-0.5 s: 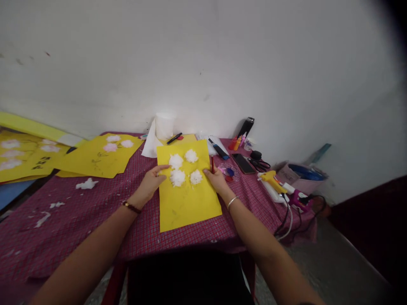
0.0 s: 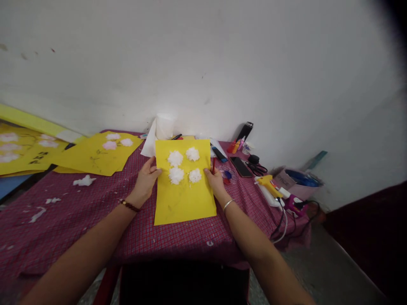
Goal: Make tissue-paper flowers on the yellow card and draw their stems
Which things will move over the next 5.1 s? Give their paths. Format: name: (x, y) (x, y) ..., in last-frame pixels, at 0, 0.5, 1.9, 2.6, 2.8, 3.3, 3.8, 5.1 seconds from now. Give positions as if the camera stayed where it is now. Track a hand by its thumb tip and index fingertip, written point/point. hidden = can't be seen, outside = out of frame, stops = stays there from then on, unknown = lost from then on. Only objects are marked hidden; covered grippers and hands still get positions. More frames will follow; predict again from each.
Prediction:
yellow card with four white tissue flowers: (184, 180) (184, 188) (189, 192) stops
red pencil: (213, 165) (213, 165) (216, 168) (223, 161) (225, 169) (232, 181) (226, 188) (223, 190)
left hand: (164, 171)/(159, 156) (168, 172)/(169, 172) (162, 167)/(159, 176) (165, 172)/(158, 177) (164, 172)/(157, 177) (186, 182)/(182, 194) (214, 243)/(216, 218) (211, 239)/(218, 217)
right hand: (205, 170)/(205, 169) (201, 173)/(202, 173) (209, 169)/(209, 172) (214, 163)/(211, 168) (224, 160)/(213, 170) (216, 180)/(214, 186) (210, 195)/(208, 194) (209, 197)/(209, 198)

